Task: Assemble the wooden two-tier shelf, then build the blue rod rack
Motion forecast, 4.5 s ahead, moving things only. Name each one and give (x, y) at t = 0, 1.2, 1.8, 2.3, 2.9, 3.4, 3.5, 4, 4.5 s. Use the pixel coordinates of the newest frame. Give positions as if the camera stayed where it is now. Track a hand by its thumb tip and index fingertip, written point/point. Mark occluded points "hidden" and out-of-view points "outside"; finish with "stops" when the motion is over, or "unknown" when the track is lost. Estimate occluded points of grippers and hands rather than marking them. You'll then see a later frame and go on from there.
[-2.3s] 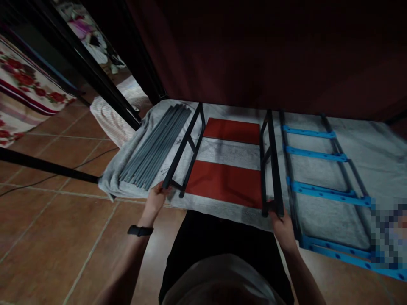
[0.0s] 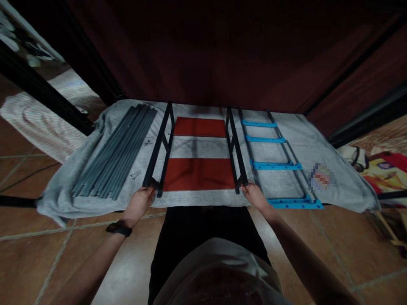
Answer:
left hand: (154, 193)/(154, 195) (153, 193)/(157, 192) (153, 194)/(156, 193) (156, 195)/(159, 188) (161, 186)/(159, 187) (160, 196)/(156, 194) (173, 199)/(172, 196) (212, 162)/(210, 159) (217, 163)/(213, 157)

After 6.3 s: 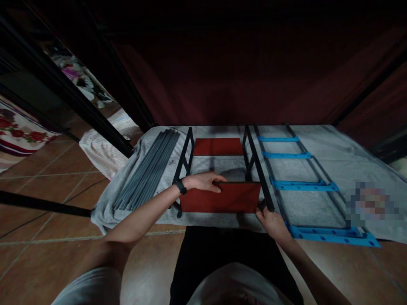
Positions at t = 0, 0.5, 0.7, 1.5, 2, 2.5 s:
red-brown wooden shelf board: (220, 197) (219, 198) (215, 200) (214, 203) (215, 205) (212, 202)
left hand: (222, 193)/(230, 186) (213, 191)/(217, 186) (214, 195)/(216, 190) (219, 204)/(222, 198) (255, 208)/(272, 193) (263, 207)/(276, 199)

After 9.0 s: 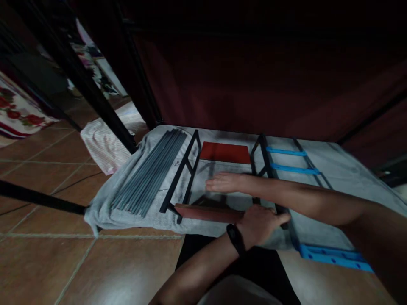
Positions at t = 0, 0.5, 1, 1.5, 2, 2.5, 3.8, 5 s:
black metal side frame: (263, 169) (278, 178) (285, 179) stops
red-brown wooden shelf board: (221, 215) (226, 217) (241, 218) (243, 214) (239, 214) (239, 213) (247, 214) (238, 214)
left hand: (276, 223)/(285, 220) (270, 220)/(287, 210) (273, 219)/(284, 202) (276, 214)/(275, 209) (276, 215)/(274, 210) (277, 215)/(275, 211) (278, 215)/(273, 207) (275, 216)/(278, 211)
right hand: (211, 187)/(211, 191) (328, 226)/(315, 222) (303, 217)/(293, 215) (301, 211)/(292, 211) (304, 214)/(293, 213) (307, 214)/(296, 213) (302, 214)/(292, 211) (290, 208)/(283, 220)

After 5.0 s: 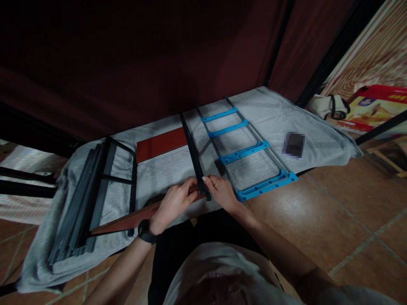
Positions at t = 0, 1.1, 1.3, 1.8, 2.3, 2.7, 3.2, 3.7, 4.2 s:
black metal side frame: (193, 152) (188, 154) (187, 153) stops
left hand: (195, 191)/(199, 185) (196, 192)/(203, 176) (195, 192)/(204, 176) (196, 192)/(203, 176) (196, 193)/(202, 174) (196, 192)/(200, 172) (196, 192)/(198, 172) (194, 193)/(196, 189) (194, 193)/(198, 187)

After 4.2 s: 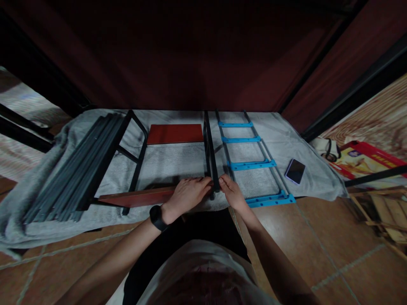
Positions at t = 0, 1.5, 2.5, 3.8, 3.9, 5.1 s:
left hand: (209, 187)/(211, 182) (209, 187)/(213, 181) (209, 187)/(212, 182) (209, 188)/(212, 182) (208, 189)/(212, 182) (190, 194)/(198, 180)

